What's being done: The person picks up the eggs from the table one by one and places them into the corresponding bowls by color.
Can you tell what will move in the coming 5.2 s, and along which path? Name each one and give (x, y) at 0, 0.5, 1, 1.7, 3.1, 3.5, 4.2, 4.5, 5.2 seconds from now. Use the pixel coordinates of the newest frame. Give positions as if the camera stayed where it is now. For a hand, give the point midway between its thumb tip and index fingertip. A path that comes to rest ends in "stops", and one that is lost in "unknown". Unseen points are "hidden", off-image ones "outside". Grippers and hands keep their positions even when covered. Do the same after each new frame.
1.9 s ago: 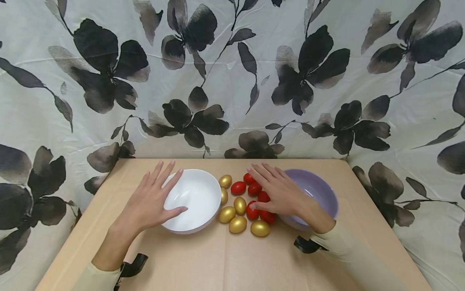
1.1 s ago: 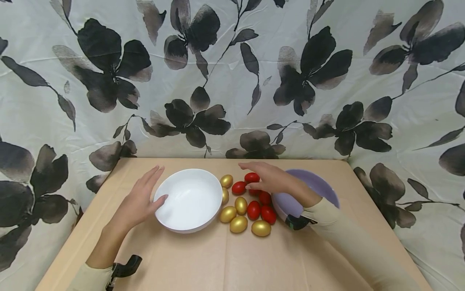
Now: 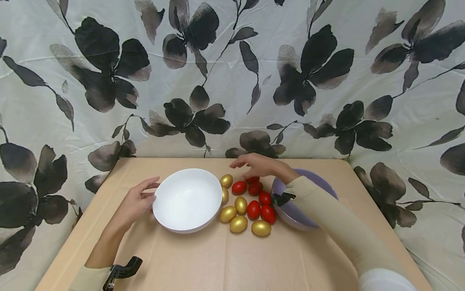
golden egg: (226, 181) (226, 181) (226, 181) (227, 180) (228, 175) (228, 177) (220, 183) (215, 187) (205, 193)
right hand: (235, 173) (228, 175) (224, 180) (224, 182) (226, 177) (225, 179) (217, 186) (212, 190) (203, 197)

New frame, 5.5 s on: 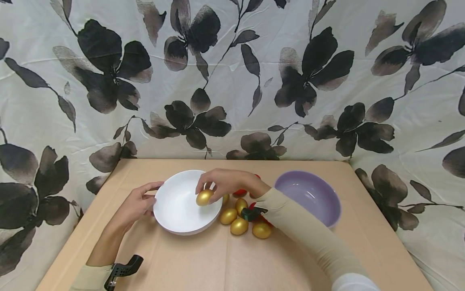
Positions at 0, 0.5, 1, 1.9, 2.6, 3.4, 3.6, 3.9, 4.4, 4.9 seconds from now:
golden egg: (205, 197) (201, 203) (200, 209) stops
right hand: (201, 200) (198, 206) (197, 211) (205, 195) (224, 187) (224, 194) (223, 195) (222, 197) (221, 199) (224, 196)

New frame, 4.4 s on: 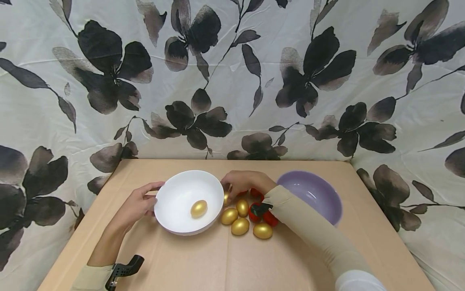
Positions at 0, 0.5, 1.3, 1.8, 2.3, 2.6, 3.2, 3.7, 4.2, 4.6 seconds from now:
golden egg: (227, 198) (228, 196) (233, 187) (230, 185) (222, 187) (217, 189) (208, 193) (205, 197) (204, 206) (204, 209)
right hand: (222, 200) (225, 197) (229, 189) (227, 187) (220, 189) (215, 190) (206, 194) (205, 198) (204, 207) (203, 211)

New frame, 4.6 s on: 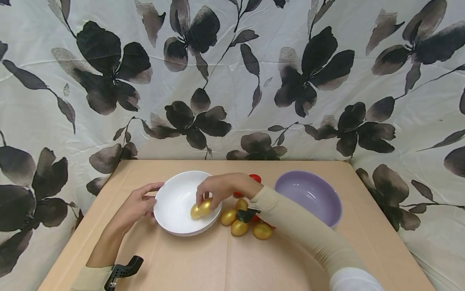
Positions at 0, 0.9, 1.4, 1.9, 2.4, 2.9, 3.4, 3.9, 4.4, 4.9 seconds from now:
golden egg: (206, 207) (207, 211) (196, 211) stops
right hand: (203, 210) (204, 213) (205, 207) (215, 199) (226, 203) (232, 214) (238, 221) (239, 229) (238, 235) (239, 236)

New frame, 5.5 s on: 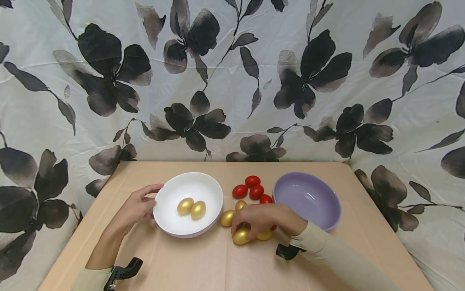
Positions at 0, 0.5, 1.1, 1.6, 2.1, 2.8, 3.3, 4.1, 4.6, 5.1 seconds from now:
golden egg: (242, 236) (241, 231) (238, 222) (231, 213) (222, 205) (214, 204) (208, 209) (207, 212) (193, 217) (193, 217)
right hand: (238, 242) (237, 236) (235, 226) (229, 216) (220, 208) (210, 207) (203, 212) (203, 215) (209, 206) (226, 203)

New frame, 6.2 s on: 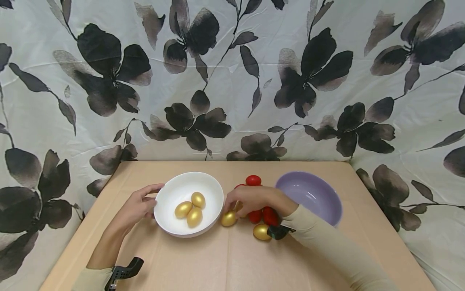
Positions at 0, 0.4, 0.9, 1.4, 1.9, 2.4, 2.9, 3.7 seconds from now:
golden egg: (229, 218) (230, 220) (231, 222) (232, 223) (233, 220) (233, 215) (233, 208) (223, 201)
right hand: (229, 217) (229, 218) (227, 223) (228, 228) (228, 223) (230, 218) (231, 211) (221, 204)

